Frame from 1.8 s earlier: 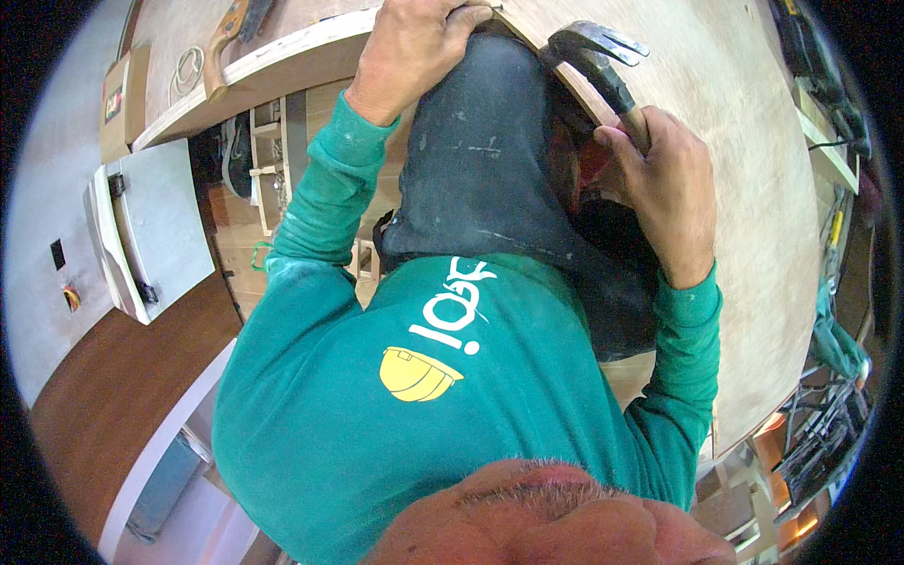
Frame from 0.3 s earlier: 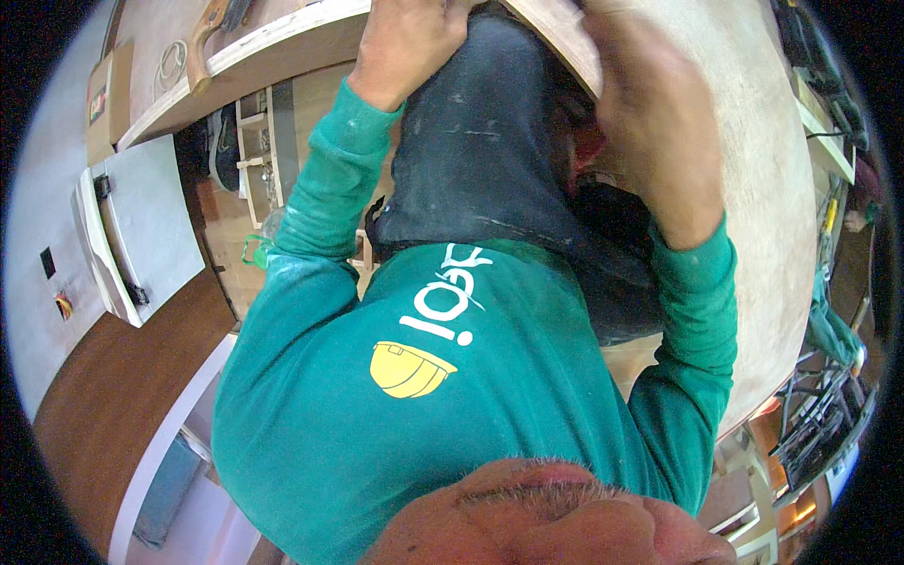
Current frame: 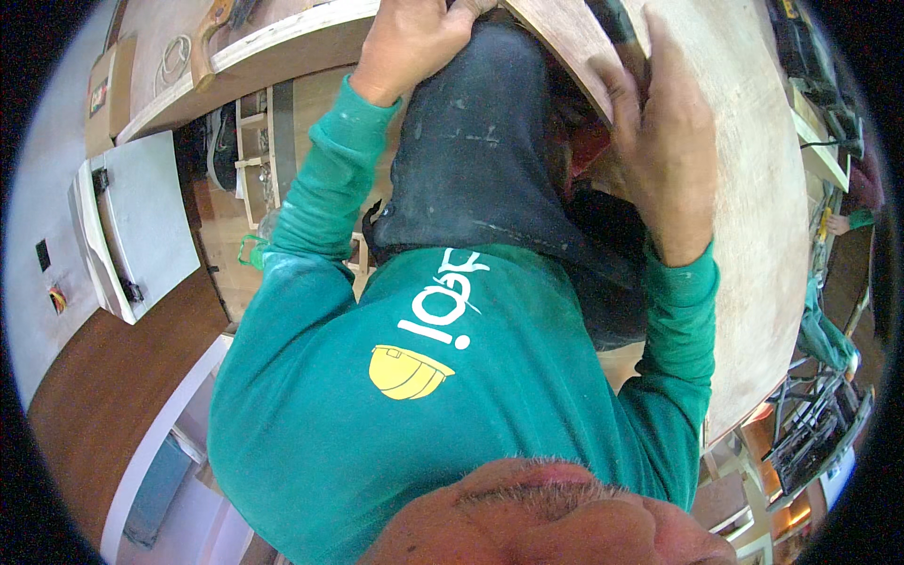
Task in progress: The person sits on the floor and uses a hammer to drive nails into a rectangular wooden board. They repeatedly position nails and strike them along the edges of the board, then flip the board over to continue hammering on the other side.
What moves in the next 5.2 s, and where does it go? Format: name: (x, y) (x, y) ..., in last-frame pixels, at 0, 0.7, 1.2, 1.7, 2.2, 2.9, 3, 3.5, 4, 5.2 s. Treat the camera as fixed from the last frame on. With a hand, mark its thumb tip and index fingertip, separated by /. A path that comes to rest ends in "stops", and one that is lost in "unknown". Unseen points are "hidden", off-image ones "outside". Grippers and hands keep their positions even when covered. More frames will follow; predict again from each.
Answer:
claw hammer: (616, 25) (600, 36) (602, 34) (600, 33) (600, 31) (600, 33) (600, 33) (603, 24) (616, 21) (600, 30)
right hand: (608, 66)/(630, 37) (599, 85)/(624, 91) (598, 85)/(623, 90) (599, 84)/(622, 85) (599, 83)/(626, 89) (598, 83)/(625, 87) (599, 82)/(625, 87) (608, 46)/outside (620, 35)/outside (620, 64)/(630, 19)

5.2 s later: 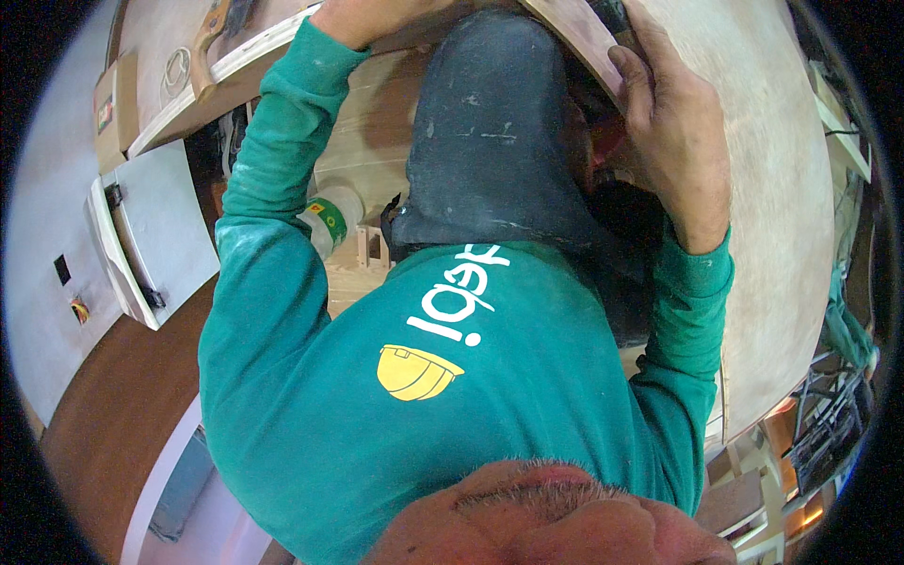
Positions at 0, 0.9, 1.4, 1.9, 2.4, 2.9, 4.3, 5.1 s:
claw hammer: (610, 13) (615, 20) (624, 14) (663, 16) (633, 53) (629, 50) outside outside
right hand: (635, 49)/outside (636, 55)/(638, 2) (652, 58)/outside (657, 73)/(682, 24) (633, 119)/(656, 117) (632, 117)/(655, 118) (674, 40)/(680, 9) (650, 2)/outside

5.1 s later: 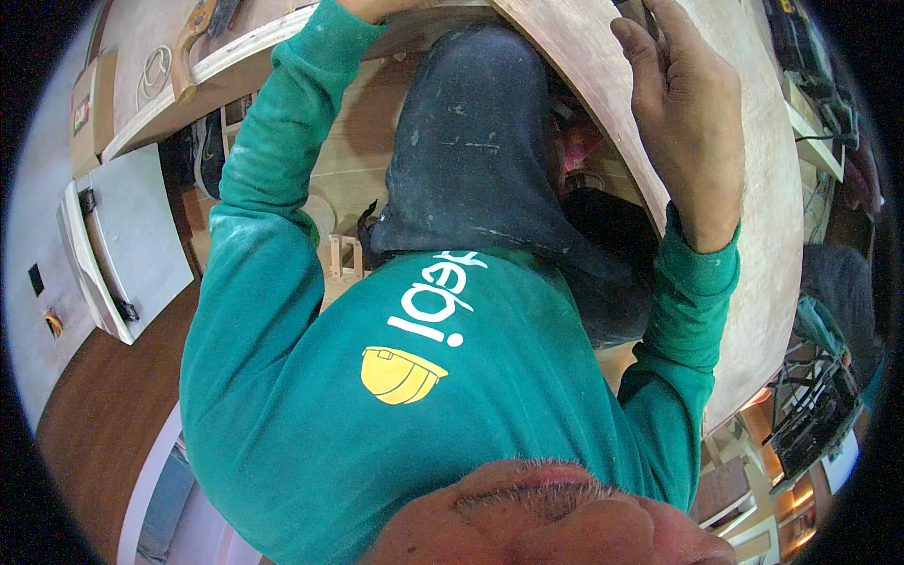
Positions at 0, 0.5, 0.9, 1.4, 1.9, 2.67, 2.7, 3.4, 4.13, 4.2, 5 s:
claw hammer: (633, 8) (615, 10) (621, 7) (598, 12) (612, 117) (628, 133) (625, 132) (622, 161) (618, 158) (618, 157) (625, 146)
rectangular plywood board with edge trim: (749, 155) (749, 155) (749, 155) (749, 155) (720, 149) (728, 177) (728, 175) (726, 183) (718, 182) stops
left hand: outside outside outside outside (501, 3)/(491, 1) outside outside outside outside outside outside
right hand: (639, 23)/outside (620, 24)/(627, 5) (626, 22)/(633, 11) (615, 31)/(621, 3) (612, 167)/(635, 169) (621, 188)/(645, 199) (621, 189)/(645, 199) (615, 213)/(638, 216) (616, 211)/(637, 213) (615, 211)/(637, 211) (634, 205)/(646, 195)

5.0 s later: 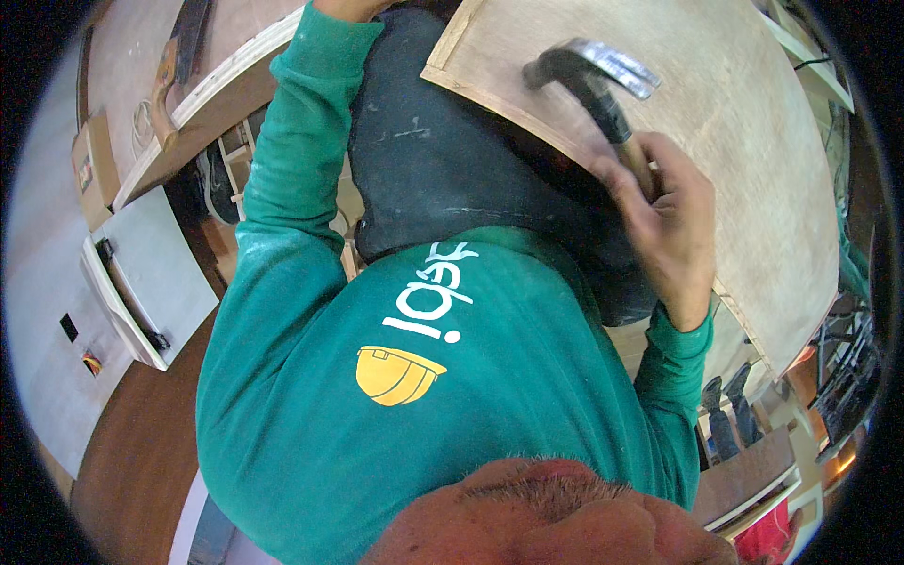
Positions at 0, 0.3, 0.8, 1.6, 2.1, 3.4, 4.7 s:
claw hammer: (596, 99) (668, 1) hidden hidden hidden hidden (588, 67)
right hand: (618, 163)/(632, 150) (670, 21)/outside outside outside outside outside (580, 145)/(615, 141)

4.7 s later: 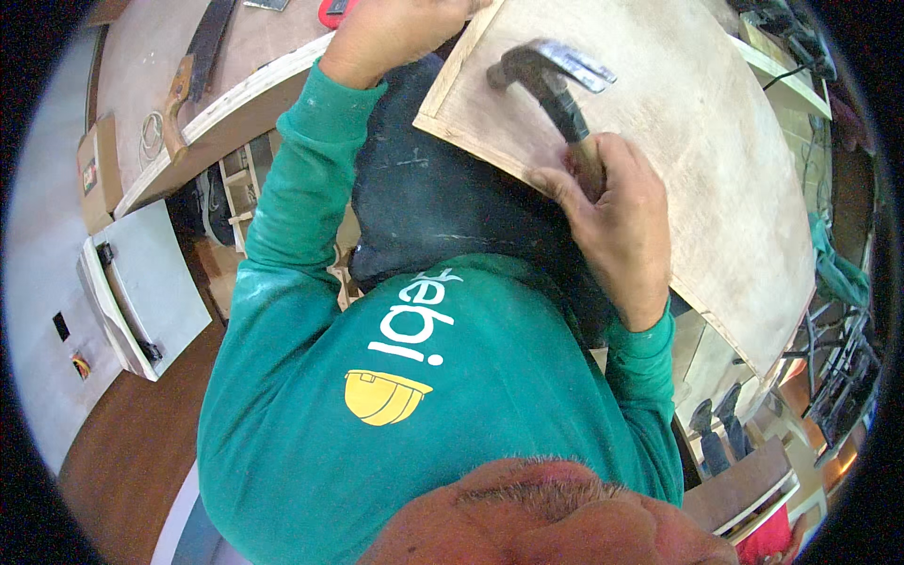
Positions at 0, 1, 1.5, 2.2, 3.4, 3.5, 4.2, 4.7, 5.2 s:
claw hammer: (558, 103) (534, 164) (526, 199) (522, 199) (525, 200) (526, 200) (577, 49) (577, 33) hidden
rectangular plywood board with edge trim: (664, 134) (650, 140) (640, 149) (619, 148) stops
left hand: outside outside (486, 2)/(476, 1) (471, 4)/(467, 7) (477, 5)/(469, 11) stops
right hand: (551, 173)/(583, 168) (549, 216)/(572, 208) (542, 249)/(567, 240) (548, 254)/(560, 236) (548, 253)/(563, 237) (547, 253)/(563, 239) (602, 116)/(606, 87) (588, 50)/outside (592, 38)/outside

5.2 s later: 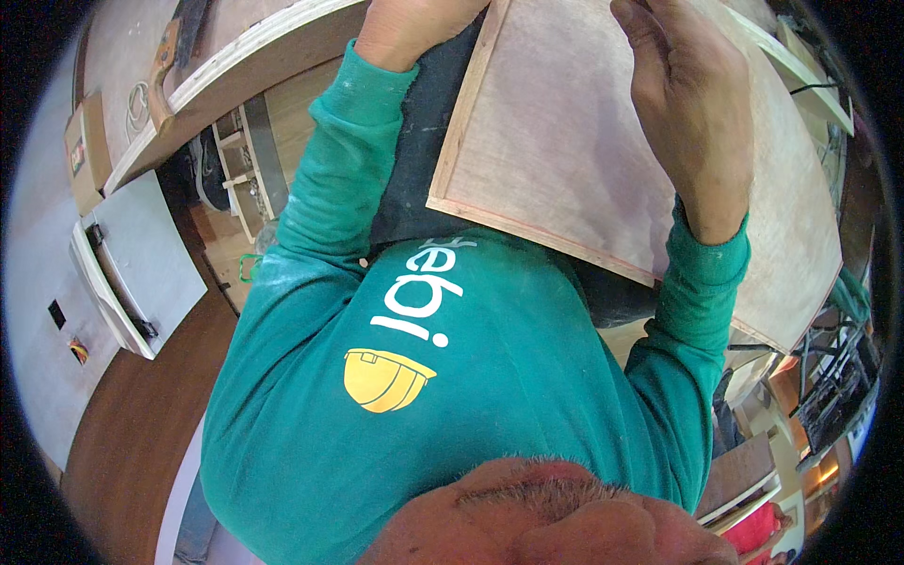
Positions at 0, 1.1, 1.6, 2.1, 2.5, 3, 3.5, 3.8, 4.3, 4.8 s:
claw hammer: hidden hidden hidden hidden outside outside outside outside (613, 28) (612, 26)
right hand: (642, 9)/outside (638, 12)/outside (640, 12)/outside (652, 9)/outside (629, 47)/outside (623, 55)/(634, 4) (624, 57)/(636, 9) (624, 66)/(636, 14) (632, 96)/(641, 36) (632, 96)/(641, 38)

